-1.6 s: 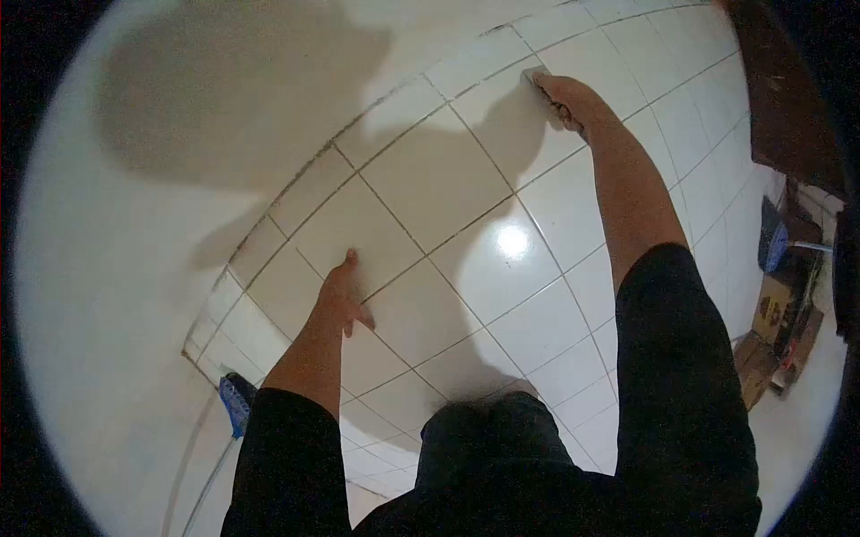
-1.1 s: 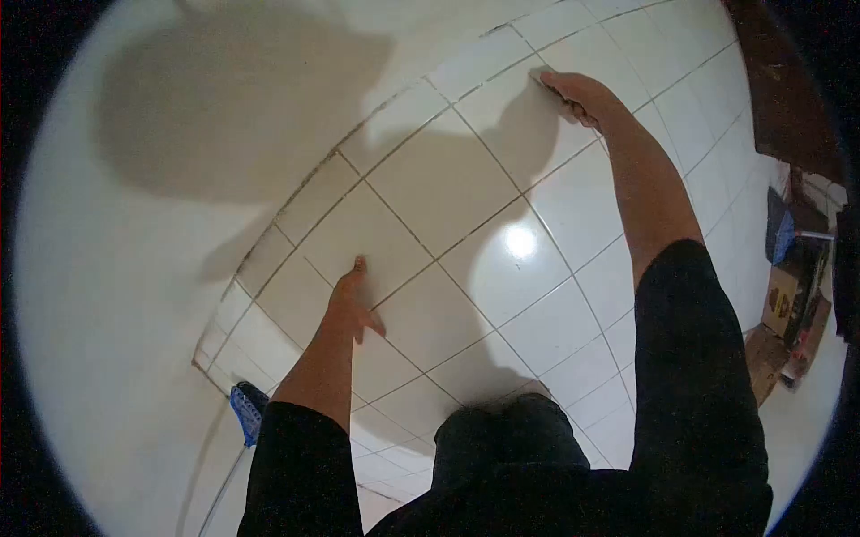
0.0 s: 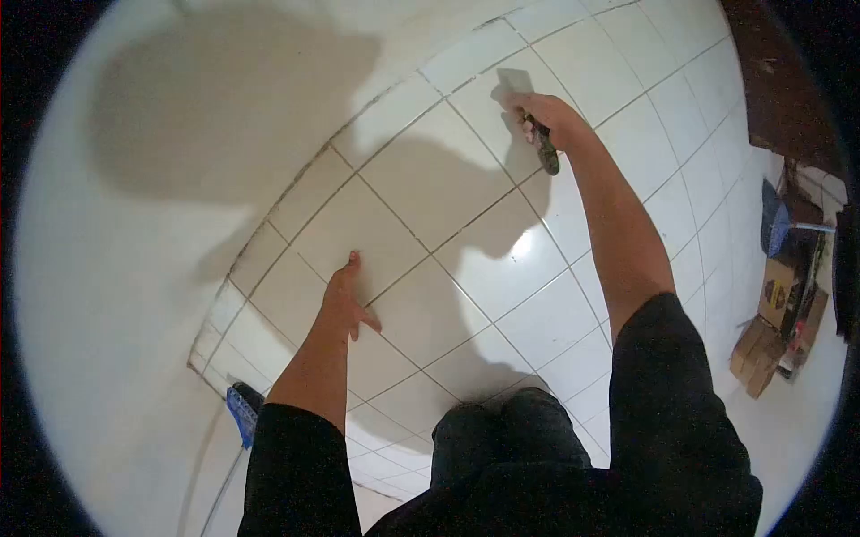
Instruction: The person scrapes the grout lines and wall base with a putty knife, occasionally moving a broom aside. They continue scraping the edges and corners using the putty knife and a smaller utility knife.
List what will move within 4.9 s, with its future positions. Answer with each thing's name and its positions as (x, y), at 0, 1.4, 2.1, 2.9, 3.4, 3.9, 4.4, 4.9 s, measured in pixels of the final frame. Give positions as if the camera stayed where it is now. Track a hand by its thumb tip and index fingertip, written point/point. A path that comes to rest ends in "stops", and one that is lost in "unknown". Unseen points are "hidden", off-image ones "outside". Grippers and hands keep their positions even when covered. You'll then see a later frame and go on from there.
putty knife with dark handle: (528, 118) (487, 94) (458, 114) (445, 102) (417, 97) (402, 94) (415, 100) (427, 102)
right hand: (507, 97)/(516, 114) (506, 113)/(489, 97) (471, 136)/(455, 114) (454, 117)/(444, 102) (428, 112)/(422, 102) (410, 109)/(408, 104) (419, 107)/(418, 98) (435, 112)/(429, 94)

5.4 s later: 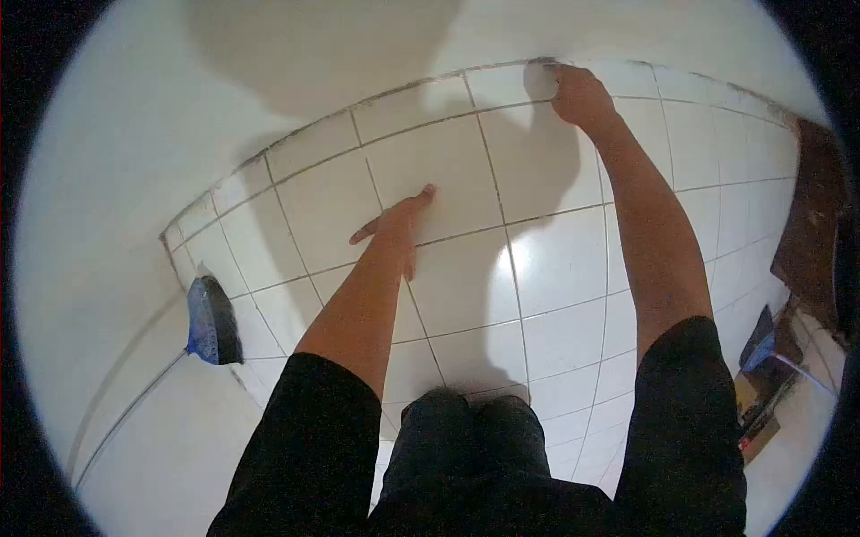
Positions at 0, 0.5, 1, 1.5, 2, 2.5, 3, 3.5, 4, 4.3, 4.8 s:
putty knife with dark handle: (555, 74) (549, 78) (538, 92) (526, 69) (528, 81) (515, 94) (505, 71) (500, 88) (484, 94) (485, 90) (544, 93)
right hand: (565, 92)/(556, 76) (559, 96)/(554, 82) (547, 108)/(537, 92) (536, 93)/(535, 82) (534, 98)/(532, 87) (520, 111)/(521, 96) (513, 94)/(509, 86) (500, 104)/(500, 95) (481, 108)/(481, 102) (489, 110)/(486, 93) (548, 114)/(540, 93)

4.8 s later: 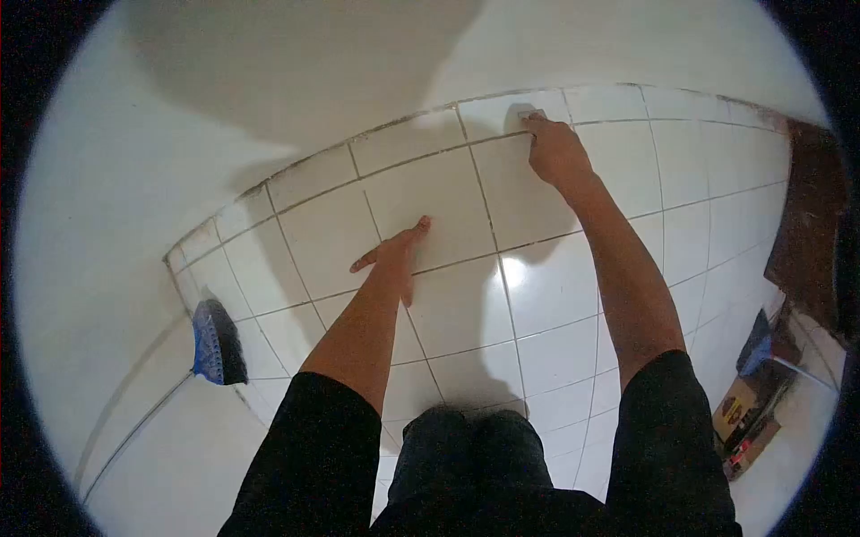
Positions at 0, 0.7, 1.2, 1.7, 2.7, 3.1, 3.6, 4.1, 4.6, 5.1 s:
putty knife with dark handle: (532, 122) (534, 127) (542, 141) (541, 113) (528, 119) (527, 123) (526, 144) (496, 218) (452, 162) (461, 192)
left hand: (423, 219)/(387, 250) (427, 212)/(368, 257) (461, 239)/(404, 229) (431, 215)/(396, 242) (426, 217)/(405, 248) (421, 215)/(403, 248) (428, 219)/(407, 247) (429, 217)/(411, 244) (431, 223)/(385, 254) (337, 396)/(332, 330)
right hand: (536, 143)/(529, 122) (536, 127)/(521, 109) (542, 148)/(528, 121) (549, 136)/(535, 104) (533, 137)/(522, 123) (529, 138)/(518, 122) (535, 157)/(519, 135) (486, 213)/(498, 190) (456, 173)/(450, 157) (446, 187)/(446, 178)

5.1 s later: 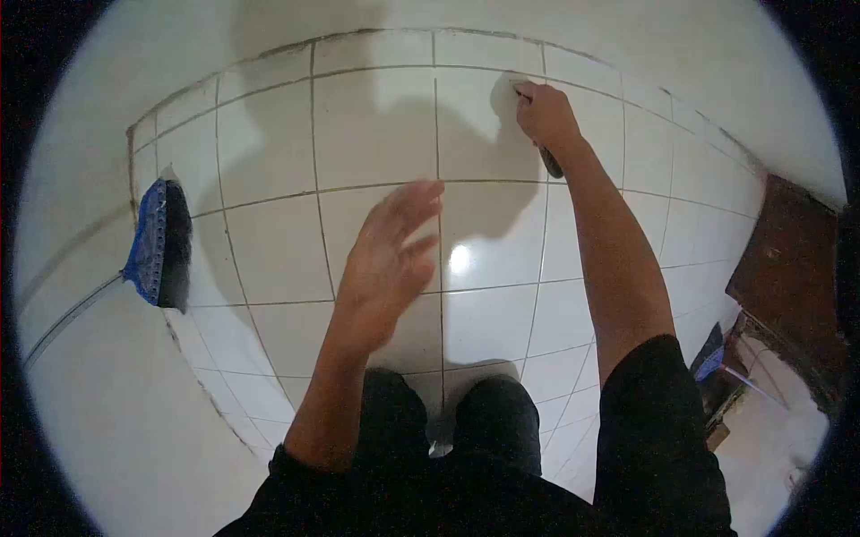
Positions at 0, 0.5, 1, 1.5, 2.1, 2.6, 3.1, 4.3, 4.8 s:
putty knife with dark handle: (532, 114) (520, 107) (519, 104) (507, 98) (501, 71) (479, 92) (469, 60) (453, 63) (463, 88)
left hand: (436, 258)/(411, 181) (410, 496)/outside (302, 285)/(309, 233) (284, 213)/(251, 212) stops
right hand: (523, 104)/(518, 99) (504, 78)/(495, 74) (504, 86)/(496, 82) (487, 80)/(487, 63) (484, 63)/(482, 57) (462, 76)/(460, 72) (451, 53)/(447, 45) (438, 56)/(437, 52) (443, 68)/(443, 66)

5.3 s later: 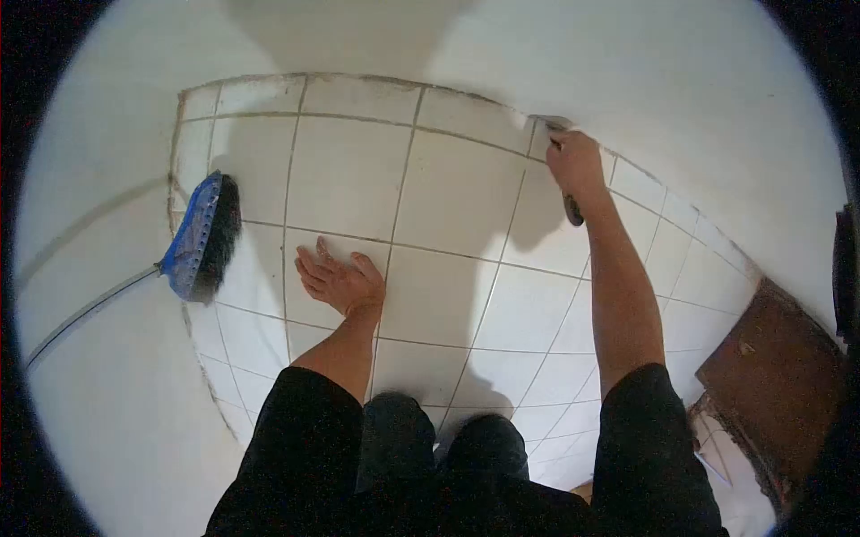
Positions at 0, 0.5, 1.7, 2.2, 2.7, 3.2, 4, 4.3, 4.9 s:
putty knife with dark handle: (562, 164) (559, 173) (521, 188) (514, 184) (513, 157) (499, 179) (480, 176) (481, 165) (476, 137)
right hand: (551, 152)/(548, 140) (550, 160)/(550, 157) (515, 162)/(511, 148) (505, 158)/(505, 147) (503, 140)/(501, 127) (492, 156)/(491, 141) (473, 145)/(471, 134) (467, 142)/(467, 132) (459, 128)/(458, 120)

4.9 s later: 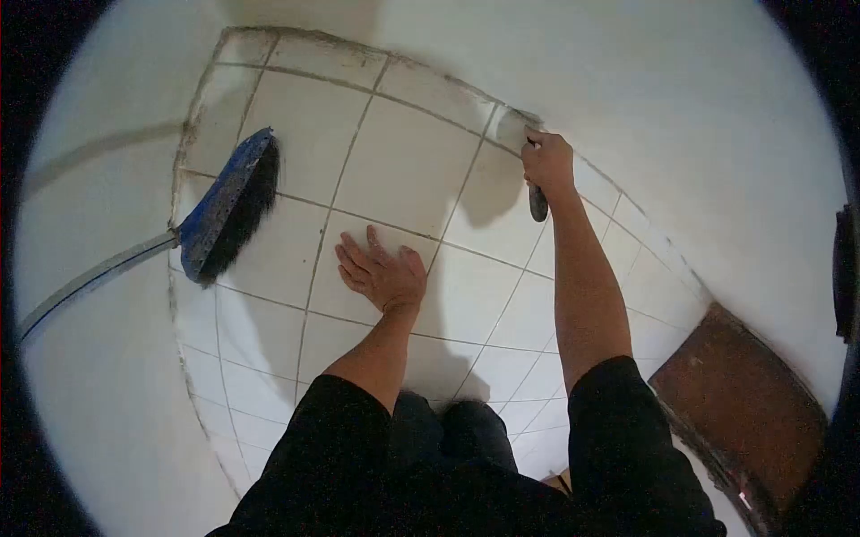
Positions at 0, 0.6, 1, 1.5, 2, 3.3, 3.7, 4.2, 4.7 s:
putty knife with dark handle: (535, 161) (520, 184) (517, 177) (519, 152) (501, 176) (532, 233) (582, 205) (550, 159) (560, 157)
right hand: (525, 150)/(519, 141) (516, 162)/(513, 151) (512, 155)/(508, 144) (508, 142)/(508, 137) (492, 150)/(493, 146) (518, 222)/(535, 202) (575, 190)/(580, 204) (545, 165)/(564, 171) (548, 163)/(566, 164)

